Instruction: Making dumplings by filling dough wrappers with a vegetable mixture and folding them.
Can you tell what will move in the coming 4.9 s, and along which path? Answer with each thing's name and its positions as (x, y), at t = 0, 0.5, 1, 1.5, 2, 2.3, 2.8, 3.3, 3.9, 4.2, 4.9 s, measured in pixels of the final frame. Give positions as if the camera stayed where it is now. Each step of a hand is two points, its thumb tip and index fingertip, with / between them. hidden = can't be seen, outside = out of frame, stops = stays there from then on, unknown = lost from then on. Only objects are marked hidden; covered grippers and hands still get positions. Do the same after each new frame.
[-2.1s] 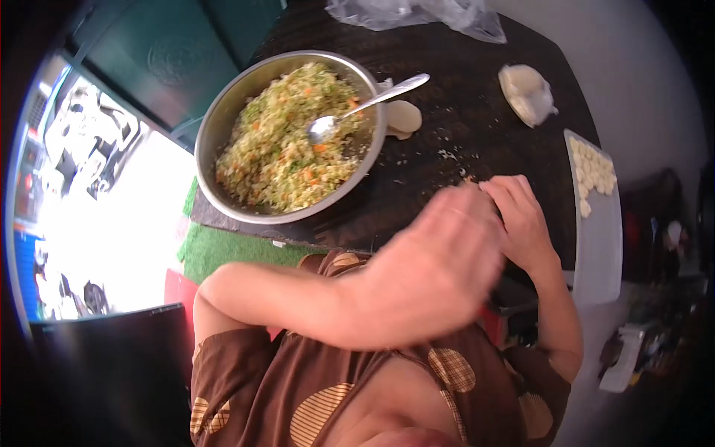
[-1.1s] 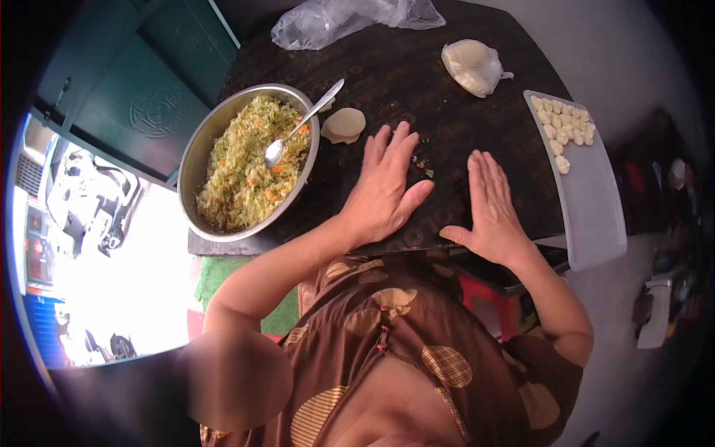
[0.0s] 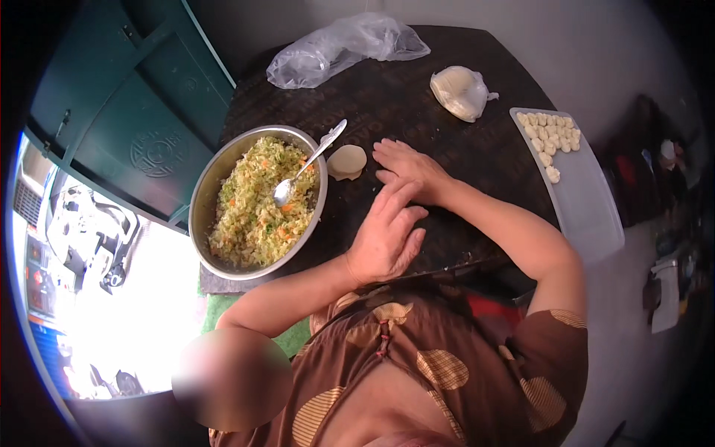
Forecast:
left hand: (420, 229)/(424, 211) (428, 175)/(419, 139) (368, 115)/(392, 118) (487, 278)/(503, 235) (452, 196)/(423, 148) (425, 269)/(391, 210) (432, 247)/(398, 192) (410, 205)/(386, 159) (416, 216)/(425, 184) (411, 214)/(418, 190) (373, 167)/(374, 161)
right hand: (383, 175)/(373, 152) (419, 132)/(402, 118) (374, 146)/(371, 117) (458, 130)/(451, 123) (473, 141)/(468, 129) (486, 221)/(511, 182) (414, 193)/(429, 151) (432, 253)/(445, 182) (379, 169)/(389, 122) (378, 150)/(375, 145) (364, 155)/(363, 151)

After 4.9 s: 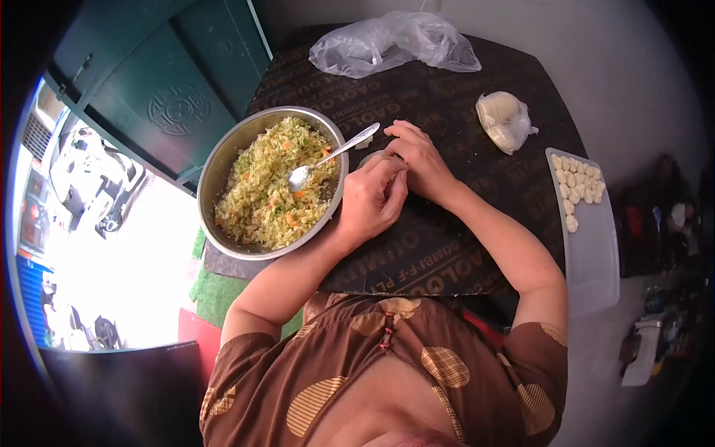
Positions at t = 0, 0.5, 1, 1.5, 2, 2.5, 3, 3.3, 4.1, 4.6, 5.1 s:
round dough wrapper: (375, 159) (385, 156) (421, 160) (421, 197) (417, 196) (429, 172) (432, 178) (430, 185) (427, 186) (424, 181) (429, 197)
left hand: (400, 174)/(403, 169) (404, 186)/(409, 181) (406, 165)/(395, 134) (401, 162)/(406, 150) (395, 168)/(405, 162) (417, 170)/(419, 166) (415, 169)/(421, 168) (419, 173)/(420, 175) (416, 175)/(417, 174) (404, 162)/(408, 166) (426, 193)/(424, 189)
right hand: (391, 159)/(390, 154) (396, 148)/(397, 142) (432, 147)/(434, 143) (439, 179)/(434, 175) (435, 199)/(429, 196) (438, 157)/(438, 156) (437, 159)/(439, 167) (431, 166)/(434, 173) (429, 170)/(427, 173) (431, 170)/(434, 177) (428, 177)/(432, 177)

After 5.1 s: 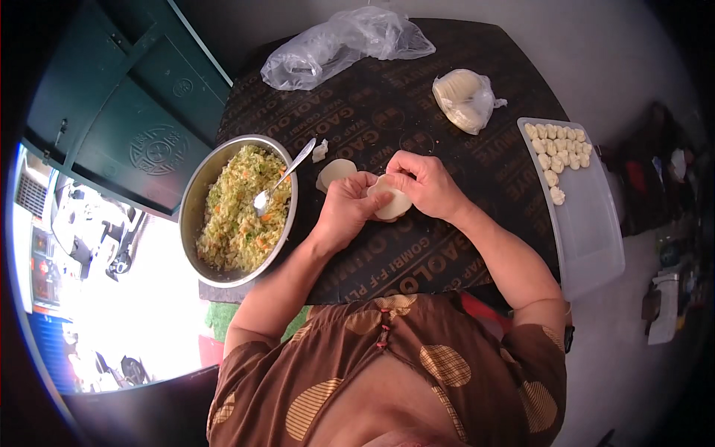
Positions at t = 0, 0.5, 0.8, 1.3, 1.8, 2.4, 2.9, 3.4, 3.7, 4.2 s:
round dough wrapper: (390, 198) (387, 182) (379, 178) (379, 185) (377, 191) (388, 200) (380, 187) stops
left hand: (388, 194)/(387, 190) (377, 180)/(381, 179) (361, 170)/(367, 172) (366, 170)/(369, 172) (361, 172)/(366, 179) (393, 200)/(394, 195) (383, 187)/(387, 180) (364, 173)/(369, 175) (360, 171)/(368, 175) (374, 181)/(374, 178)

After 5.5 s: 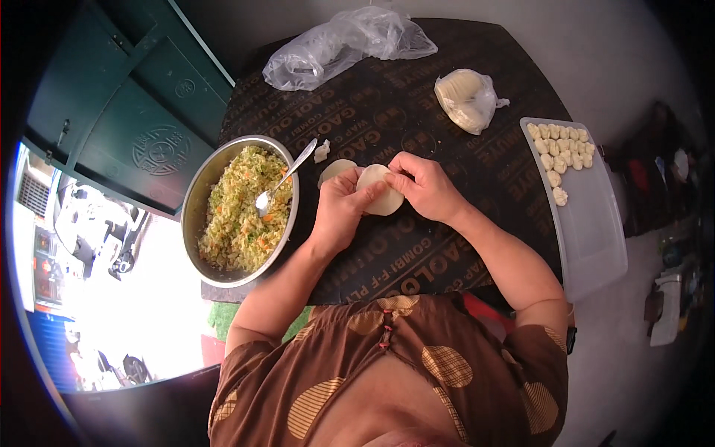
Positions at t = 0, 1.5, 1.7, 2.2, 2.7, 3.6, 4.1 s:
round dough wrapper: (380, 190) (388, 207) (379, 192) (382, 186) (385, 190) (382, 199) (350, 180)
left hand: (380, 182)/(382, 177) (393, 200)/(392, 196) (385, 189)/(383, 184) (366, 174)/(371, 179) (368, 176)/(369, 182) (384, 190)/(385, 187) (347, 170)/(352, 165)
right hand: (385, 176)/(390, 177) (387, 178)/(389, 180) (389, 173)/(392, 175) (390, 169)/(394, 171) (393, 166)/(396, 172) (390, 178)/(392, 178) (397, 155)/(397, 147)

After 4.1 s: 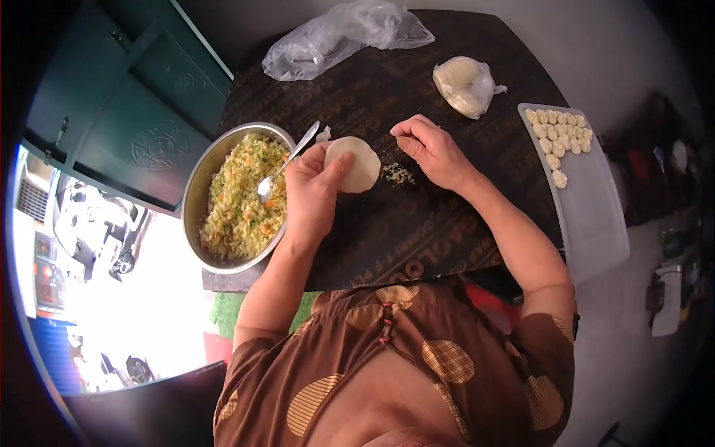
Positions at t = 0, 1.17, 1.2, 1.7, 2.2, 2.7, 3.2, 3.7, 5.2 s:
round dough wrapper: (352, 164) (211, 198) (211, 198) (211, 207) (213, 206) (212, 203) (245, 202) (244, 199) (268, 181)
metal spoon: (286, 163) (276, 166) (275, 165) (291, 187) (297, 161) (303, 163) (280, 143) (255, 173) (299, 150)
spoonful of vegetable filling: hidden hidden hidden hidden hidden hidden (248, 174) (245, 192) (268, 176)
left hand: (349, 154)/(354, 150) (197, 197)/(206, 184) (195, 195)/(203, 182) (195, 204)/(199, 191) (196, 204)/(202, 190) (193, 201)/(201, 189) (223, 202)/(235, 189) (224, 197)/(236, 183) (232, 179)/(254, 156)
right hand: (398, 140)/(397, 132) (286, 136)/(285, 138) (280, 141)/(280, 144) (304, 183)/(283, 185) (301, 142)/(304, 150) (322, 131)/(316, 144) (308, 105)/(300, 119) (288, 162)/(281, 159) (301, 133)/(302, 143)

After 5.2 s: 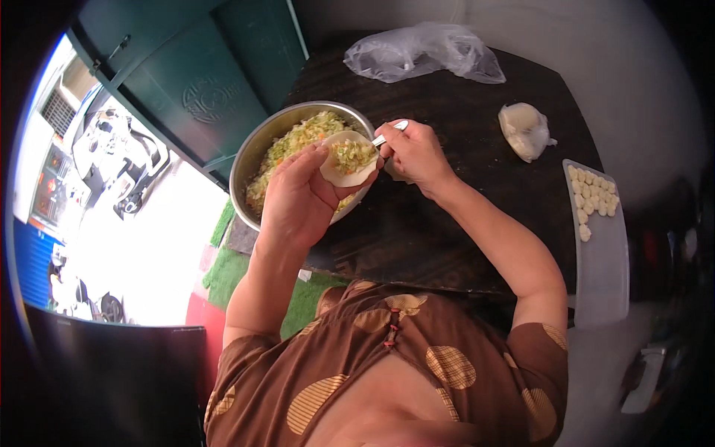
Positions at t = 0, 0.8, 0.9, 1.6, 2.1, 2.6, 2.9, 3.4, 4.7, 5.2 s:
round dough wrapper: (349, 159) (446, 169) (441, 170) (436, 179) (439, 181) (438, 179) (442, 183) stops
metal spoon: (375, 142) (359, 157) stops
spoonful of vegetable filling: (351, 154) (450, 168) (444, 168) (439, 178) stops
left hand: (317, 145)/(339, 132) (435, 153)/(451, 156) (432, 155)/(447, 158) (429, 166)/(441, 166) (426, 167)/(441, 168) (429, 163)/(445, 165) (443, 180)/(449, 169) (443, 179)/(450, 171) (440, 187)/(451, 174) (438, 184)/(450, 171)
right hand: (382, 127)/(378, 136) (470, 164)/(470, 163) (467, 168)/(467, 167) (452, 176)/(453, 174) (453, 179)/(457, 179) (455, 176)/(463, 178) (450, 184)/(457, 183) (454, 180)/(457, 177) (452, 178)/(452, 175) (456, 186)/(462, 184)

